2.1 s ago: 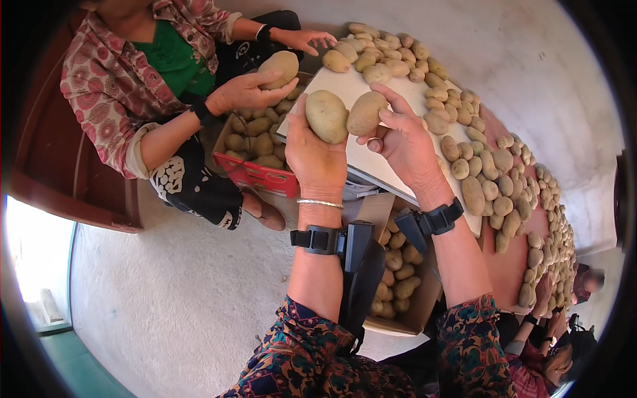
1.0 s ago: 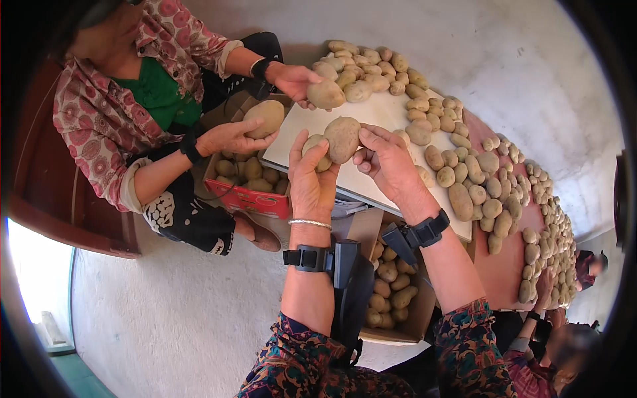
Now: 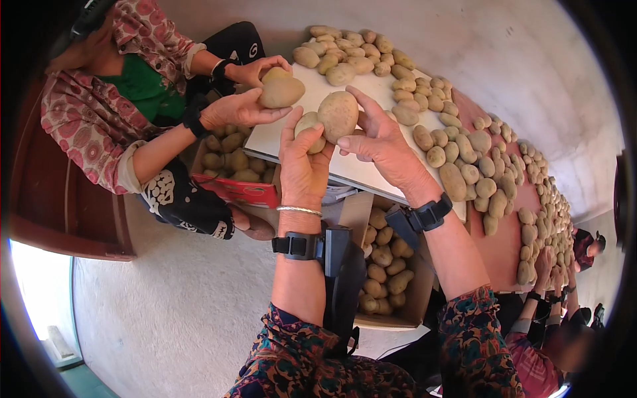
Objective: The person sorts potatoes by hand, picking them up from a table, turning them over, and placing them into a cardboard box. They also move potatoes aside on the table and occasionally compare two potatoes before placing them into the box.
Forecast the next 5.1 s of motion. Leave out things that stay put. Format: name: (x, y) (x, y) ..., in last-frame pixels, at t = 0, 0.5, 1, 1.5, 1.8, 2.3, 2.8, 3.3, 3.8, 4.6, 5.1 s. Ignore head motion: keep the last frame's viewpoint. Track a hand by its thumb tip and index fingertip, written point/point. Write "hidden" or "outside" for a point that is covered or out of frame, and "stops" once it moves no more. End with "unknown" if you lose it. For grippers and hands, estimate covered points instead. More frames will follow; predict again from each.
pale yellow oval potato: (310, 131) (323, 131) (318, 130) (324, 140) (319, 143) (318, 147) (352, 160) (383, 163) (396, 177) (442, 231) (435, 236)
brown flat oval potato: (337, 115) (358, 118) (351, 114) (355, 121) (349, 119) (355, 123) (421, 155) (460, 176) (510, 260) (494, 253) (472, 215)
left hand: (317, 127)/(301, 107) (335, 124)/(320, 107) (336, 126)/(314, 108) (320, 121)/(319, 120) (316, 126)/(314, 120) (304, 132)/(316, 121) (336, 144)/(356, 127) (374, 152)/(385, 129) (392, 158)/(405, 145) (454, 232)/(450, 213) (436, 250)/(438, 228)
right hand: (342, 140)/(345, 97) (361, 125)/(359, 102) (348, 111)/(346, 104) (369, 91)/(348, 130) (360, 99)/(343, 135) (373, 102)/(348, 118) (443, 144)/(410, 136) (475, 184)/(455, 159) (523, 262)/(518, 249) (505, 262)/(490, 247) (474, 229)/(470, 211)

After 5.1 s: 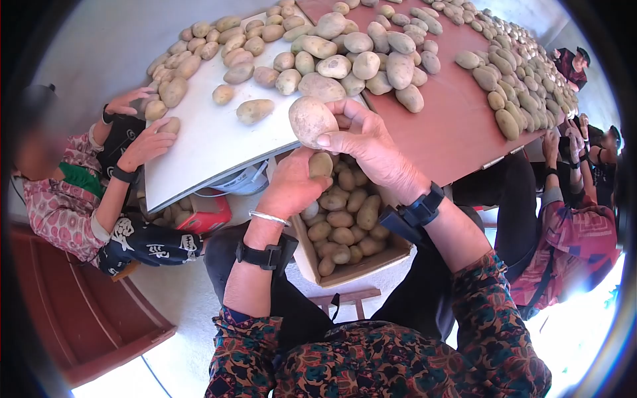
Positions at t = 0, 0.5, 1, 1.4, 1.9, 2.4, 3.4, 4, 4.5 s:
pale yellow oval potato: (320, 165) (344, 147) (292, 132) (266, 140) (247, 150) (248, 144) (255, 124) (251, 128) (250, 124)
brown flat oval potato: (314, 122) (354, 106) (341, 111) (302, 105) (285, 133) (288, 121) (299, 108) (294, 104) (298, 102)
left hand: (327, 180)/(321, 152) (345, 152)/(334, 132) (265, 115)/(292, 103) (256, 116)/(266, 109) (218, 149)/(246, 127) (215, 149)/(251, 122) (250, 131)/(255, 115) (241, 128)/(252, 113) (248, 127)/(249, 114)
right hand: (321, 139)/(316, 117) (357, 128)/(370, 103) (364, 129)/(359, 104) (316, 96)/(309, 82) (297, 115)/(281, 113) (339, 82)/(297, 99) (309, 101)/(301, 85) (301, 105)/(301, 81) (305, 104)/(303, 79)

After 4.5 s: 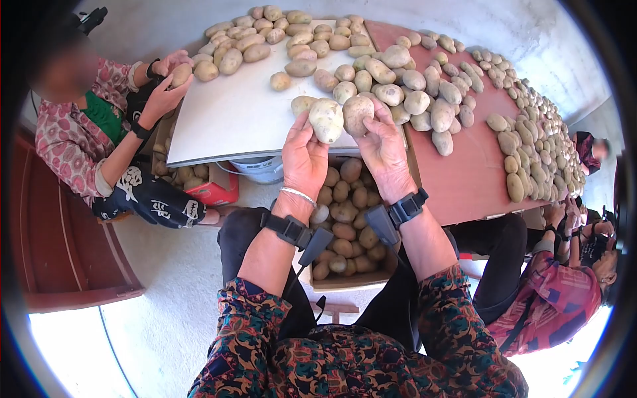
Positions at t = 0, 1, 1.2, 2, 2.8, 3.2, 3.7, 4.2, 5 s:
pale yellow oval potato: (325, 119) (324, 121) (329, 122) (324, 129) (343, 170) (331, 244) stops
brown flat oval potato: (358, 115) (360, 113) (360, 115) (362, 125) (399, 139) (390, 172) (367, 180) (366, 173) (366, 173)
tapered yellow potato: (304, 105) (304, 105) (304, 105) (304, 105) (304, 105) (304, 105) (304, 105) (306, 113) (335, 207)
left hand: (308, 121)/(309, 109) (310, 123)/(311, 112) (313, 122)/(316, 111) (317, 120)/(326, 112) (358, 159)/(358, 162) (343, 222)/(332, 215) (318, 162)/(310, 160) (315, 126)/(310, 104) (351, 192)/(345, 192)
right hand: (366, 120)/(367, 97) (365, 117)/(373, 96) (364, 118)/(371, 96) (372, 123)/(368, 106) (414, 130)/(397, 124) (388, 161)/(381, 165) (379, 181)/(386, 174) (388, 171)/(392, 168) (401, 152)/(398, 154)

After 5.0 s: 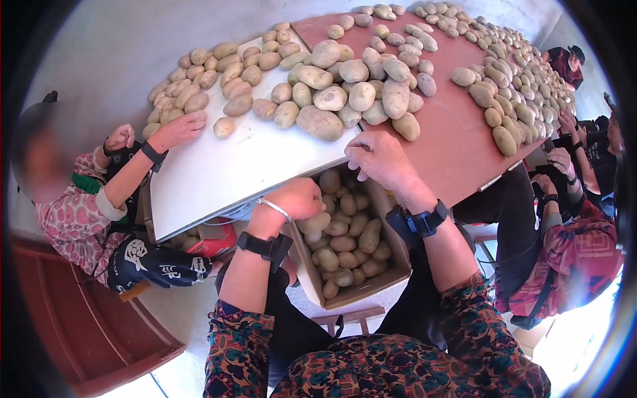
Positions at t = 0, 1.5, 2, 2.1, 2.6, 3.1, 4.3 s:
tapered yellow potato: (314, 223) hidden (307, 207) (307, 207) (307, 207) (307, 207) hidden
large long brown potato: (320, 123) (321, 135) (319, 140) (320, 145) (327, 154) (333, 186) hidden
pale potato with a dark blemish: (348, 115) (348, 115) (348, 115) (348, 115) (348, 115) (348, 115) (327, 129)
left hand: (319, 207)/(315, 208) (313, 115)/(306, 125) (318, 146)/(311, 129) (320, 157)/(311, 133) (320, 170)/(312, 139) (332, 187)/(316, 175) (329, 135)/(329, 121)
right hand: (351, 152)/(352, 154) (342, 130)/(341, 136) (342, 131)/(343, 133) (343, 133)/(346, 133) (343, 141)/(344, 132) (347, 156)/(344, 155) (420, 91)/(417, 88)

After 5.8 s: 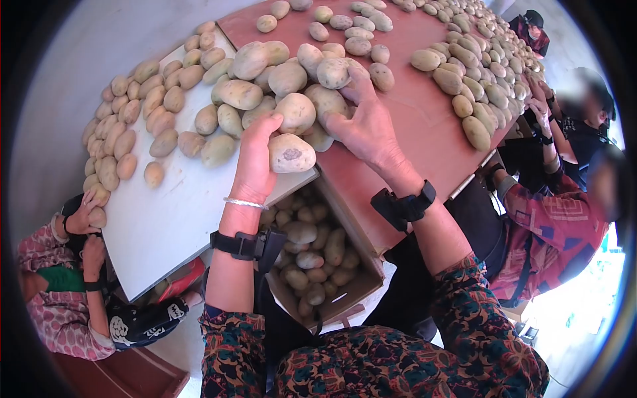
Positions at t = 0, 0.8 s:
pale potato with a dark blemish: (291, 153) (260, 233)
smooth round cream potato: (295, 112) (290, 215)
large dusty greyish potato: (329, 104) (330, 120)
left hand: (276, 115)/(289, 109) (279, 215)/(287, 213)
right hand: (333, 117)/(356, 70) (347, 102)/(337, 106)

